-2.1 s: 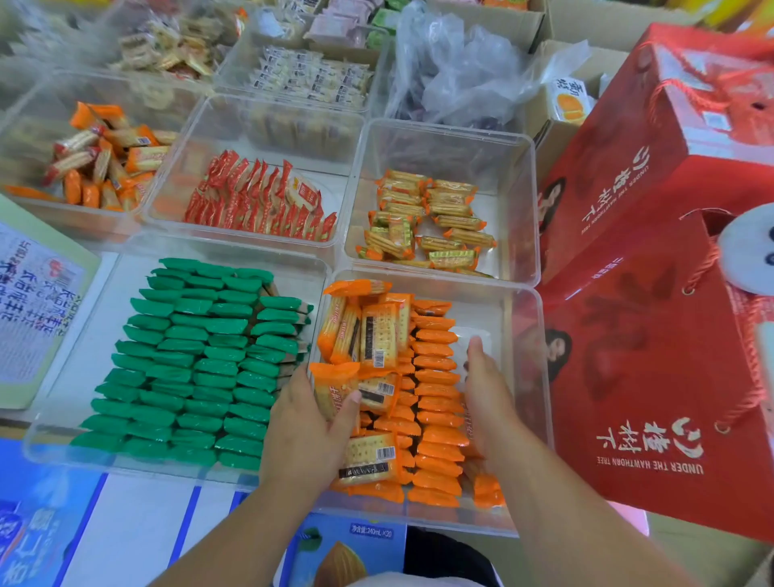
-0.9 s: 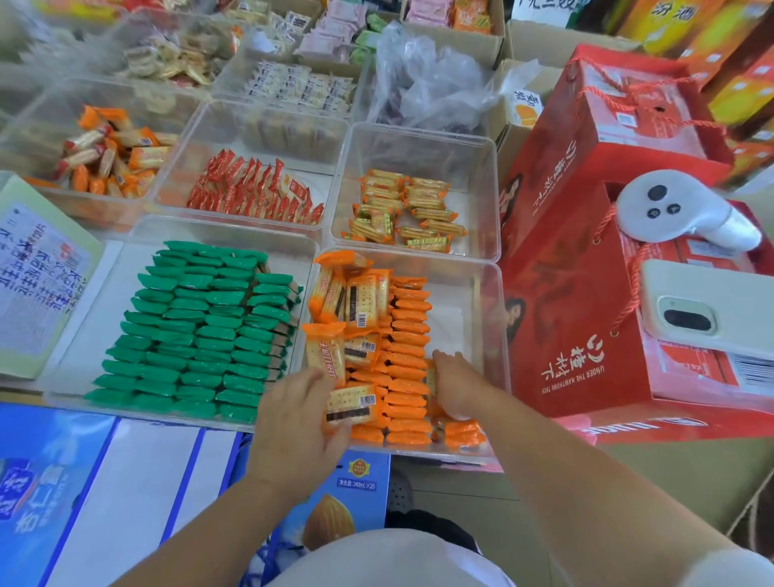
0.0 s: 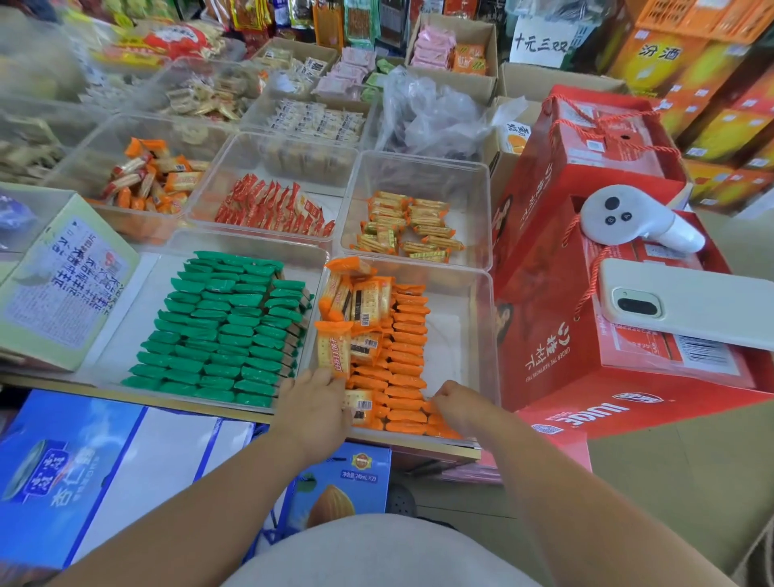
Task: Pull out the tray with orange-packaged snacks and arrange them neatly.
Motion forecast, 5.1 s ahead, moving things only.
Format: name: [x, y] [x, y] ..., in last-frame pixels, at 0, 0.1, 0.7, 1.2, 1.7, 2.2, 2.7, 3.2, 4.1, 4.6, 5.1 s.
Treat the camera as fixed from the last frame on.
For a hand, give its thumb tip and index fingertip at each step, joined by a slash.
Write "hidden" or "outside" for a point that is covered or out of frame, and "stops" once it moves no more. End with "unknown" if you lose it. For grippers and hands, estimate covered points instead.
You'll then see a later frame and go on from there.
orange snack packet: [357, 407] [359, 407] [352, 393] [374, 375] [450, 364] [432, 396] hidden hidden hidden hidden hidden
orange snack packet: [334, 347] [334, 347] [334, 347] [334, 347] [340, 352] [345, 383] [353, 392] [355, 388] [438, 381] hidden hidden
orange snack packet: [364, 346] [364, 346] [364, 346] [364, 346] [364, 346] [364, 346] [364, 346] [364, 346] [364, 346] [347, 347] [359, 354]
left hand: [352, 403]/[345, 377] [355, 403]/[346, 384] [343, 399]/[341, 385] [365, 383]/[369, 374] [349, 364]/[340, 314] [338, 373]/[334, 338] [352, 398]/[339, 350] [351, 405]/[339, 365] [340, 399]/[338, 371] [343, 404]/[324, 368] [342, 404]/[326, 374]
right hand: [429, 396]/[435, 402] [429, 392]/[435, 402] [422, 396]/[425, 409] [388, 366]/[387, 343] [455, 366]/[442, 364] [431, 398]/[430, 407] [408, 387]/[404, 364] [355, 408]/[379, 398] [432, 378]/[428, 371] [359, 338]/[373, 329] [357, 362]/[375, 344]

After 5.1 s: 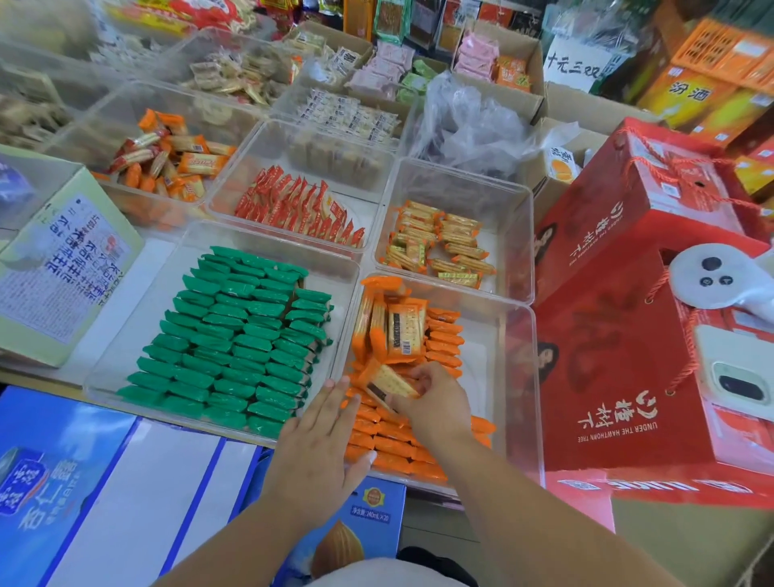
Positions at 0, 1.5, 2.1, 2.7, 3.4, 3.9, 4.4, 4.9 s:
orange snack packet: [405, 330] [406, 330] [411, 317] [469, 382] [469, 392] hidden hidden hidden
left hand: [373, 445]/[351, 403] [381, 411]/[344, 345] [376, 410]/[343, 345] stops
right hand: [387, 394]/[407, 376] [421, 328]/[429, 330] [402, 319]/[423, 318] [481, 385]/[484, 382] [471, 405]/[458, 374] [462, 366]/[451, 377] [460, 370]/[451, 377] [485, 367]/[477, 382]

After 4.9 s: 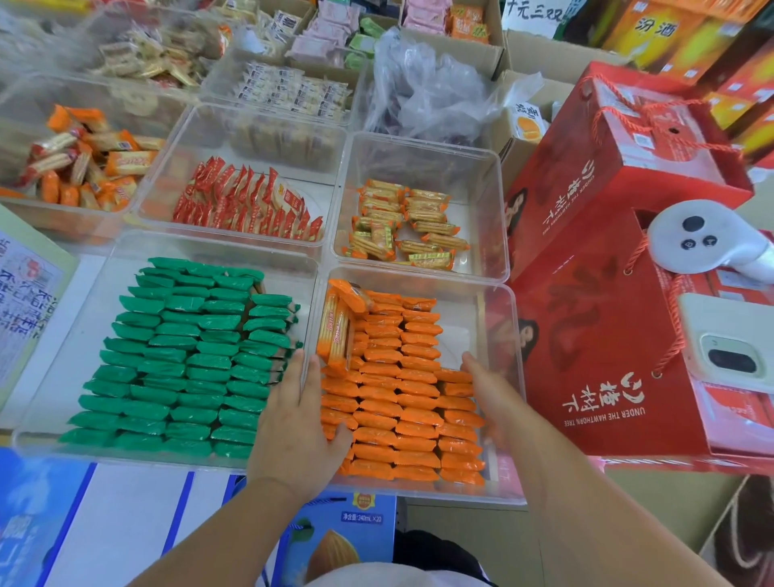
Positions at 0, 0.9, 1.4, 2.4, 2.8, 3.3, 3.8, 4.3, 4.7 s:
bunch of orange snack packets: [336, 326] [336, 326] [336, 326] [342, 325] [349, 309] [354, 310] [484, 331] [451, 346] [455, 346]
right hand: [464, 354]/[459, 368] [458, 363]/[464, 372] [458, 366]/[468, 369] [322, 361]/[345, 309] [333, 340]/[320, 308] [339, 337]/[344, 307] [477, 351]/[487, 321] [453, 351]/[454, 330] [452, 325]/[444, 327]

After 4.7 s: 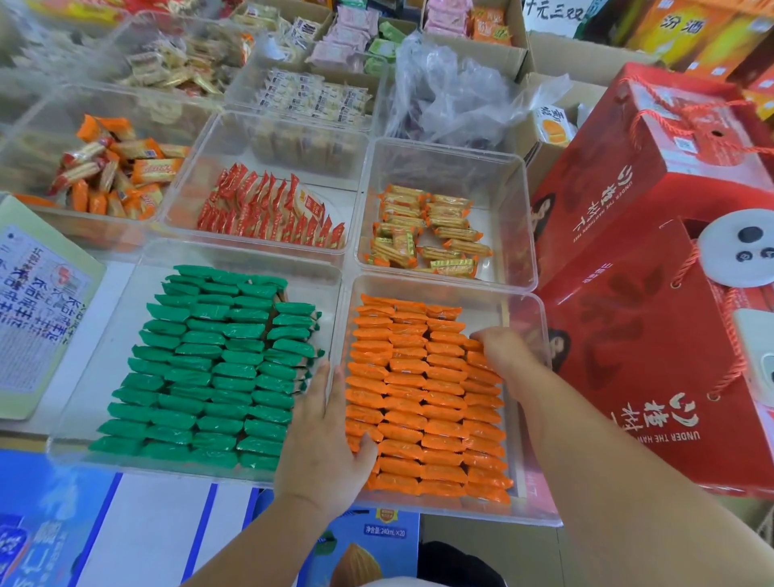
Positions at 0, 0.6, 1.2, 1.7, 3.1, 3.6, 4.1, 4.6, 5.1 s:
left hand: [373, 428]/[333, 361] [370, 431]/[336, 365] [370, 431]/[336, 365] [369, 431]/[335, 363] [367, 340]/[336, 282] [365, 341]/[338, 282] [363, 343]/[338, 284] [363, 342]/[338, 283] [375, 369]/[337, 316]
right hand: [478, 335]/[468, 337] [474, 327]/[466, 339] [472, 321]/[477, 334] [488, 341]/[457, 367] [431, 298]/[425, 314] [464, 304]/[457, 330] [476, 320]/[463, 336] [457, 329]/[445, 345] [498, 384]/[470, 404]

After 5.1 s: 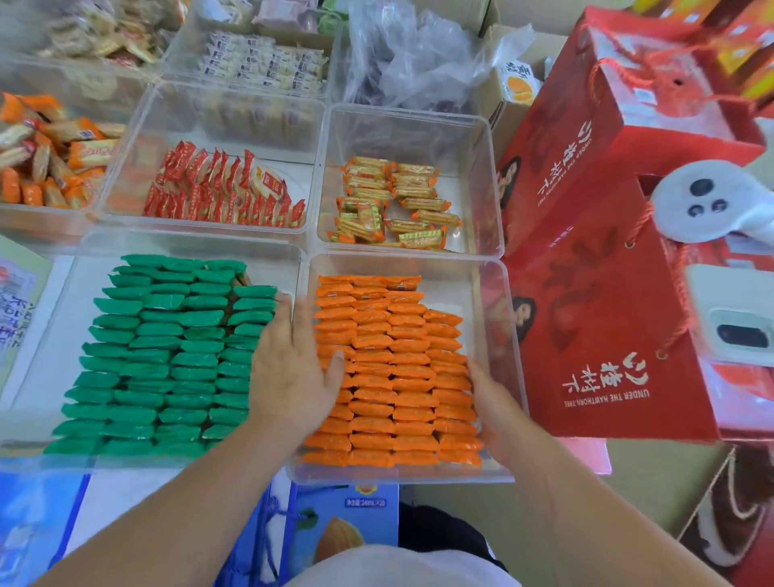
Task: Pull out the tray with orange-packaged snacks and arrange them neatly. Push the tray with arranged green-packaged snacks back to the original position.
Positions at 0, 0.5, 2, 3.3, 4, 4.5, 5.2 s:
left hand: [340, 350]/[297, 298] [335, 407]/[292, 351] [329, 415]/[295, 353] [331, 414]/[296, 354] [338, 407]/[297, 348] [160, 446]/[137, 419] [90, 485]/[98, 447]
right hand: [467, 354]/[442, 376] [439, 363]/[421, 381] [419, 295]/[417, 289] [360, 312]/[351, 272] [339, 321]/[342, 280] [229, 457]/[239, 416] [202, 481]/[219, 454]

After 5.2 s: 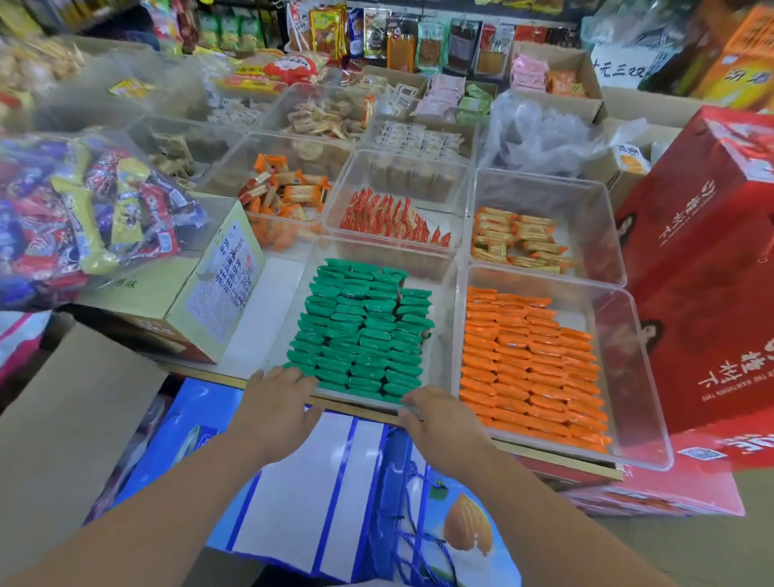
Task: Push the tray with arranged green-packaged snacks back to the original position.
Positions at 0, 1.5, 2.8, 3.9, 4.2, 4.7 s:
left hand: [321, 397]/[317, 378] [300, 321]/[293, 299] [351, 297]/[351, 260] [362, 285]/[356, 249] [342, 285]/[310, 237] [343, 285]/[310, 235]
right hand: [401, 407]/[403, 397] [393, 333]/[416, 350] [402, 279]/[429, 286] [369, 298]/[405, 278] [373, 270]/[405, 282] [356, 254]/[393, 285]

